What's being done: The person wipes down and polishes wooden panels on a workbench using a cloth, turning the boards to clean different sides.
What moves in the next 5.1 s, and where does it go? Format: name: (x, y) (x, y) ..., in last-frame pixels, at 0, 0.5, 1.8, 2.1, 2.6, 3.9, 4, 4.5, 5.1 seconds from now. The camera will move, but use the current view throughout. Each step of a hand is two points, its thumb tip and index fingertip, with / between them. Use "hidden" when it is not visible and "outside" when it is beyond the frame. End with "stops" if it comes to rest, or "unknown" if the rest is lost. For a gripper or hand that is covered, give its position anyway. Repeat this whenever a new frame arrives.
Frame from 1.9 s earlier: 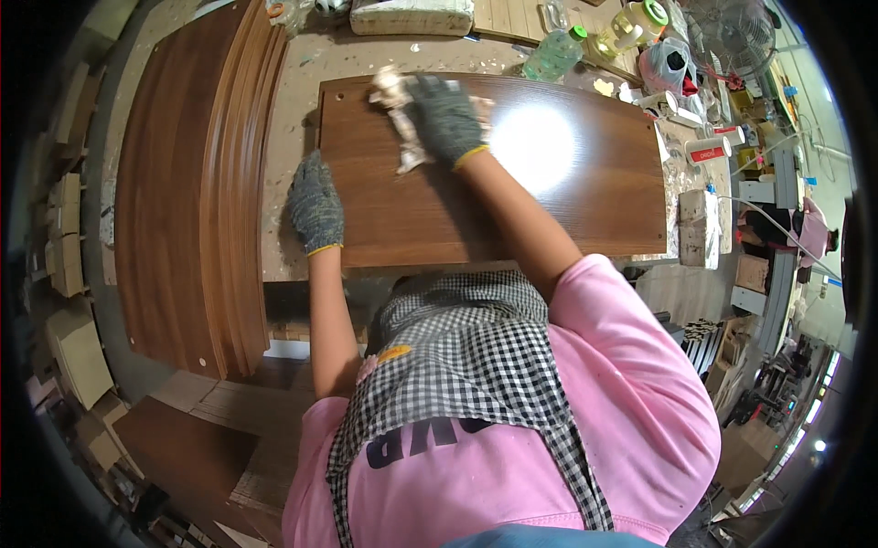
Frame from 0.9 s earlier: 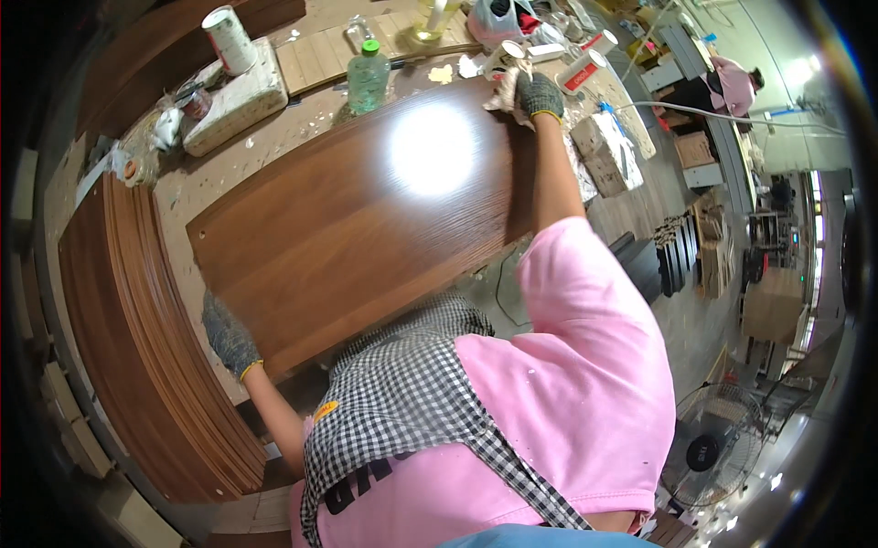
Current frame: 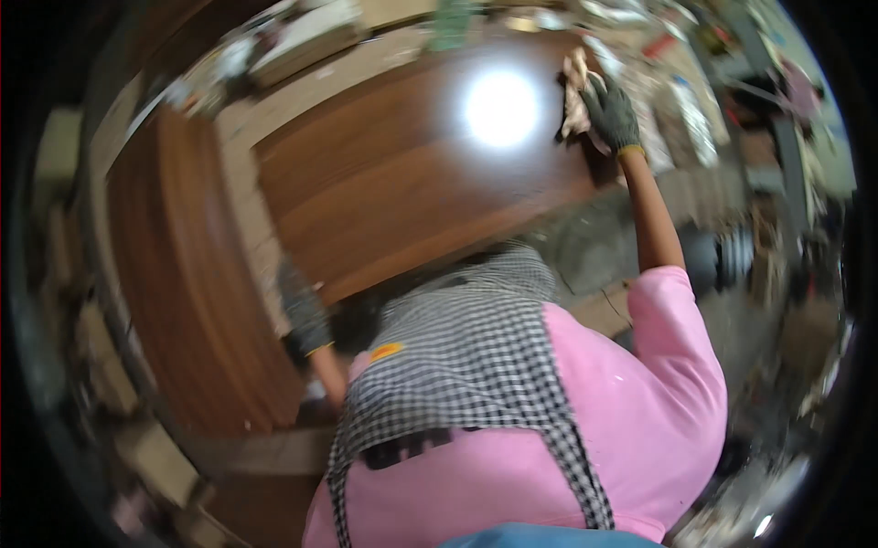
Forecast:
stained cream cloth: (578, 96) (311, 236) (654, 191) (691, 177) (732, 131) (79, 170) (140, 128) outside (642, 110)
brown wooden panel: (432, 164) (432, 164) (442, 149) (436, 144) (432, 143) (333, 104) (334, 106) (363, 85) (420, 98)
left hand: (311, 274)/(299, 257) (294, 272)/(264, 271) (272, 267)/(273, 254) (217, 240)/(232, 207) (176, 224)/(196, 195) (184, 136)/(184, 130) (184, 134)/(177, 128) (169, 174)/(165, 170) (193, 199)/(199, 191)
right hand: (591, 96)/(605, 75) (302, 252)/(277, 221) (661, 176)/(658, 165) (696, 175)/(692, 152) (730, 106)/(720, 101) (76, 192)/(57, 206) (121, 149)/(103, 149) outside (626, 101)/(631, 94)

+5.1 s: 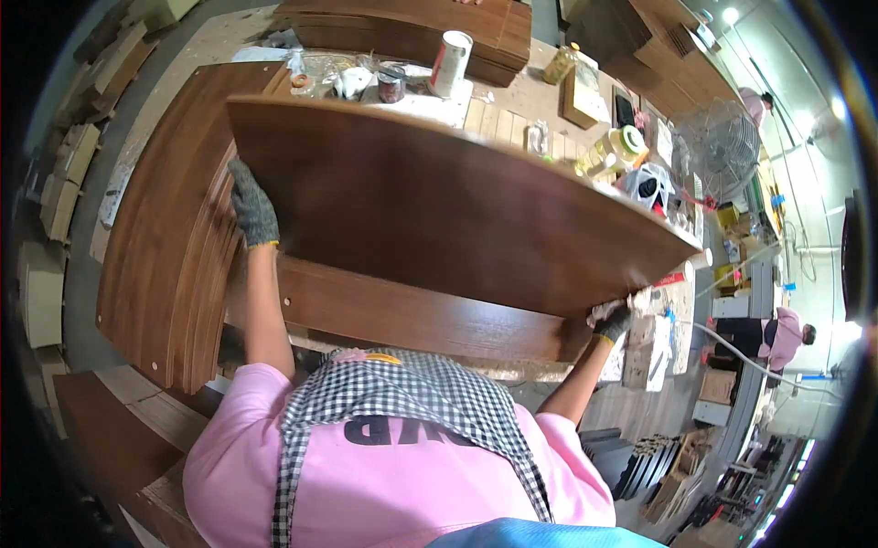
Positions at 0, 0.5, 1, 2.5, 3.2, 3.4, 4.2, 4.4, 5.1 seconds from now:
stained cream cloth: (617, 310) (596, 316) (685, 296) (528, 290) (546, 299) stops
brown wooden panel: (446, 219) (441, 271) (436, 273) stops
thin metal scraper blade: hidden hidden hidden hidden (667, 332) (641, 318) (429, 218) stops
left hand: (230, 177)/(235, 171) (270, 223)/(268, 213) (274, 236)/(268, 224) (269, 224)/(265, 218) (279, 232)/(274, 225) (285, 230)/(276, 225) (295, 227)/(281, 223) (295, 226)/(282, 223) (290, 219)/(284, 211)
right hand: (607, 299)/(615, 294) (601, 315)/(602, 313) (682, 303)/(687, 285) (554, 297)/(559, 287) (661, 329)/(664, 332) (561, 273)/(562, 260) (429, 236)/(433, 225) (429, 236)/(435, 225) (416, 234)/(420, 230)

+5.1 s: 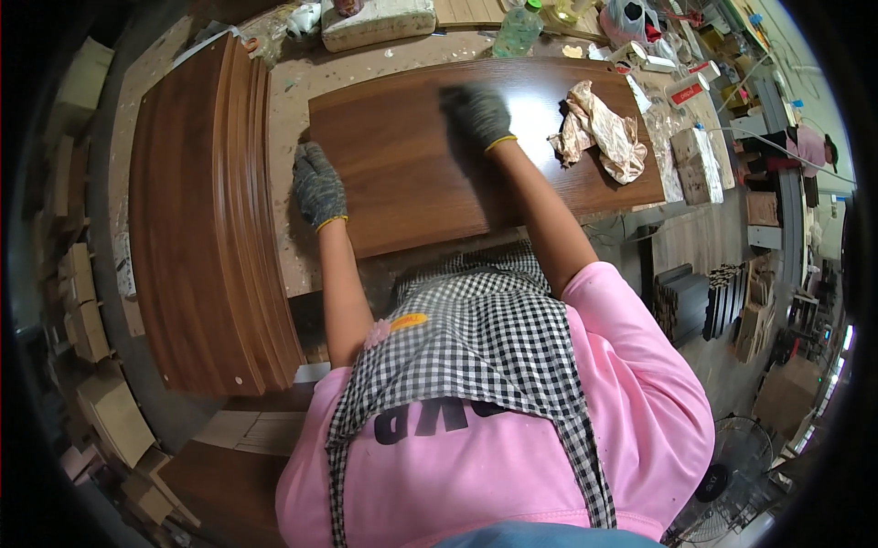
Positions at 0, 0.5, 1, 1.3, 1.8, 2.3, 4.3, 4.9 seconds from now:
small brown sandpaper piece: hidden hidden hidden hidden (620, 71) (617, 66) (549, 40) (561, 42)
left hand: (310, 151)/(299, 151) (288, 153)/(290, 158) (286, 166)/(277, 163) (292, 165)/(280, 168) (302, 161)/(286, 165) (308, 162)/(291, 165) (315, 160)/(303, 160) (315, 161)/(302, 162)
right hand: (443, 109)/(445, 106) (650, 130)/(651, 120) (707, 152)/(710, 153) (610, 111)/(611, 96) (618, 76)/(621, 76) (620, 70)/(619, 65) (552, 54)/(541, 51) (572, 45)/(556, 35)

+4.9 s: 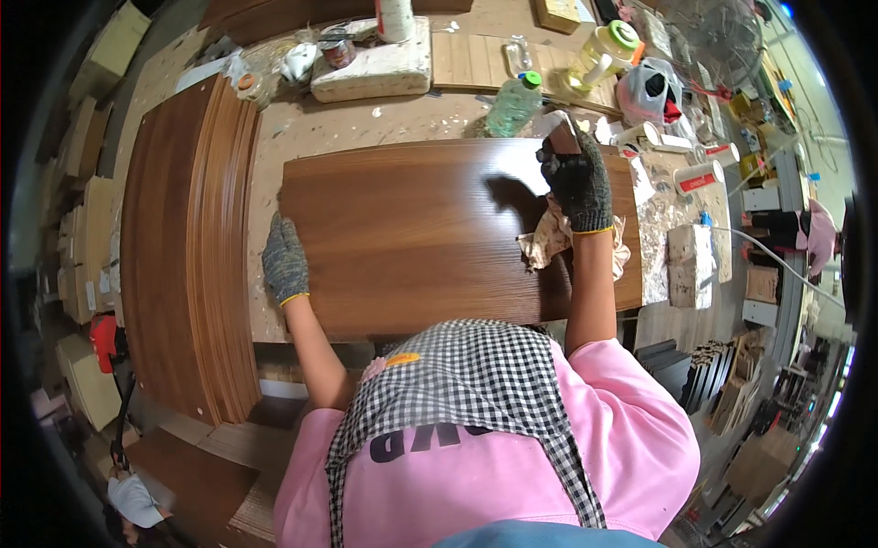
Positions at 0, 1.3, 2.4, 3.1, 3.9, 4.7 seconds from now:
stained cream cloth: (562, 237) (562, 237) (562, 237) (562, 237) (562, 237) (628, 191)
small brown sandpaper piece: (557, 133) hidden hidden hidden (626, 153) hidden
left hand: (287, 224)/(277, 218) outside (288, 234)/(278, 227) (280, 238)/(274, 231) (275, 235)/(268, 227) (282, 232)/(271, 221)
right hand: (567, 141)/(554, 122) (671, 212)/(665, 200) (336, 153)/(343, 152) (575, 159)/(578, 154) (627, 164)/(635, 159) (629, 154)/(631, 142)

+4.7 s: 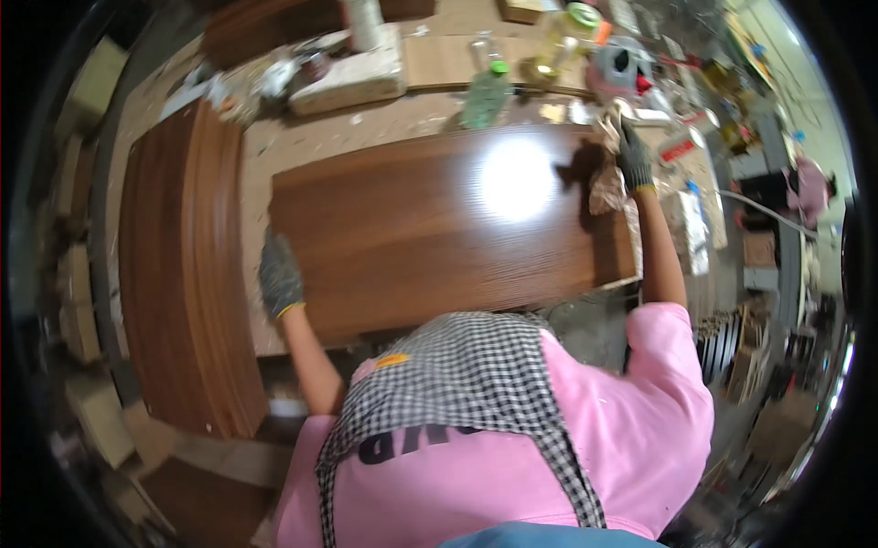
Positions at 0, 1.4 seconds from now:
stained cream cloth: (608, 167) (390, 205)
right hand: (603, 131)/(604, 120) (400, 197)/(396, 176)

